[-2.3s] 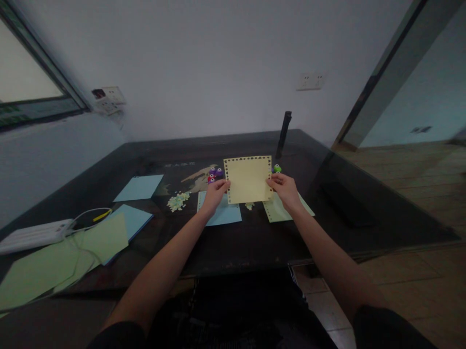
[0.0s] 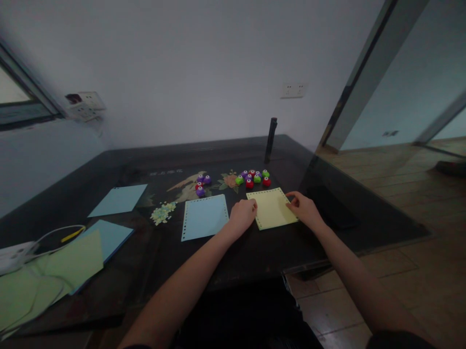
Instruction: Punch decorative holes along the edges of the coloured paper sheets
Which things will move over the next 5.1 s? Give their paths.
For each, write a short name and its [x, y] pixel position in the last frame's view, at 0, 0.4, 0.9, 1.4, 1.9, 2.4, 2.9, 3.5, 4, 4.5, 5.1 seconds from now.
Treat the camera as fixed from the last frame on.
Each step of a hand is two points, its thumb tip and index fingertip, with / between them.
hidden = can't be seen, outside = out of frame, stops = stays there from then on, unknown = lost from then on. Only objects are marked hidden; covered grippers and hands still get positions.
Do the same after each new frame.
blue paper sheet with punched edges: [205, 216] [205, 216] [205, 216] [204, 217] [205, 217] [204, 215] [209, 196] [207, 196] [166, 170] [158, 172] [163, 172]
left hand: [254, 209]/[256, 210] [249, 203]/[252, 202] [189, 202]/[192, 201] [197, 212]/[196, 201] [198, 212]/[196, 200] [193, 201]/[187, 186] [204, 210]/[205, 214] [202, 211]/[202, 211] [179, 189]/[179, 190] [175, 187]/[177, 187] [179, 188]/[179, 189]
right hand: [289, 204]/[286, 198] [286, 197]/[284, 191] [222, 198]/[220, 194] [220, 206]/[218, 194] [221, 205]/[219, 195] [220, 193]/[221, 191] [229, 176]/[233, 175] [230, 171]/[232, 178] [221, 177]/[223, 184] [203, 185]/[207, 185] [195, 193]/[203, 188]

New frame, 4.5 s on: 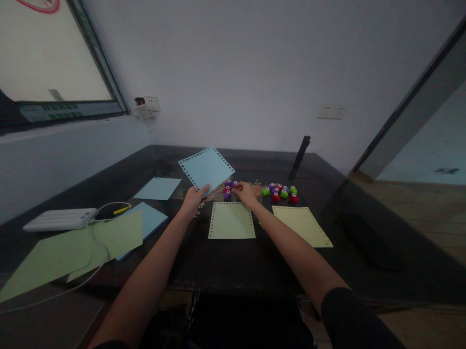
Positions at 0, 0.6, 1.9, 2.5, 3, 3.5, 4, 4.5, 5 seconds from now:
blue paper sheet with punched edges: [207, 171] [211, 171] [217, 173] [237, 179] [240, 184] stops
purple craft punch: [235, 185] [235, 187] hidden [270, 202] [272, 205] stops
left hand: [212, 186]/[211, 187] [215, 188]/[212, 189] [218, 190]/[217, 193] [234, 199]/[233, 205] [238, 203]/[236, 209] [238, 203]/[237, 209] [238, 203]/[237, 212] stops
right hand: [232, 190]/[234, 190] [223, 196]/[230, 192] unknown

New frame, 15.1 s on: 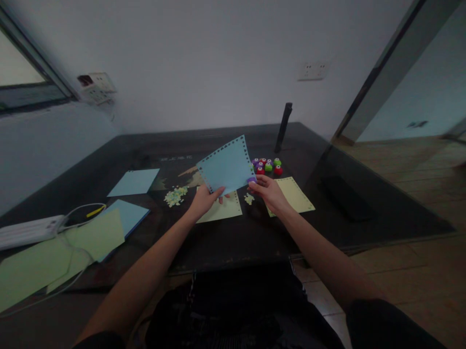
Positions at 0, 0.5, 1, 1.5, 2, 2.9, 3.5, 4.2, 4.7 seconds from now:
blue paper sheet with punched edges: [227, 167] [222, 162] [221, 162] [222, 163] [224, 164] [220, 165] [224, 169] [228, 173] [240, 178]
purple craft punch: [252, 181] [251, 182] [254, 182] [251, 188] [252, 181] [286, 156] [268, 169] [264, 166] hidden
right hand: [249, 183]/[250, 180] [249, 183]/[249, 181] [257, 173]/[248, 184] [251, 180]/[253, 189] [250, 182]/[251, 184] [277, 156]/[279, 156] [263, 174]/[262, 172] [260, 169]/[260, 166] [254, 174]/[254, 173]

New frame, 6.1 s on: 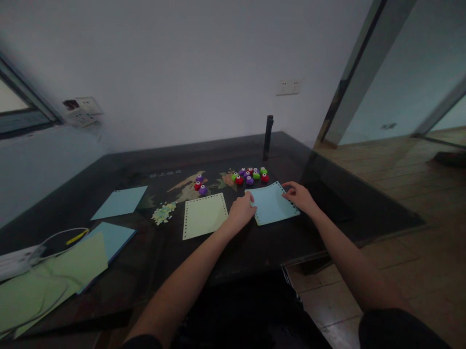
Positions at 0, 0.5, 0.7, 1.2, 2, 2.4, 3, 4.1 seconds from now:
pale green paper sheet with punched edges: [206, 215] [206, 215] [206, 215] [206, 215] [204, 215] [204, 216] [203, 216] [226, 191]
left hand: [254, 209]/[254, 203] [255, 209]/[255, 207] [255, 209]/[255, 207] [241, 200]/[241, 199] [199, 211]/[195, 199] [199, 210]/[196, 201] [198, 209]/[195, 196] [199, 193]/[203, 196]
right hand: [284, 195]/[282, 188] [283, 196]/[282, 189] [283, 196]/[282, 189] [283, 191]/[282, 188] [218, 205]/[216, 193] [219, 205]/[217, 194] [219, 196]/[217, 193] [242, 199]/[243, 199]

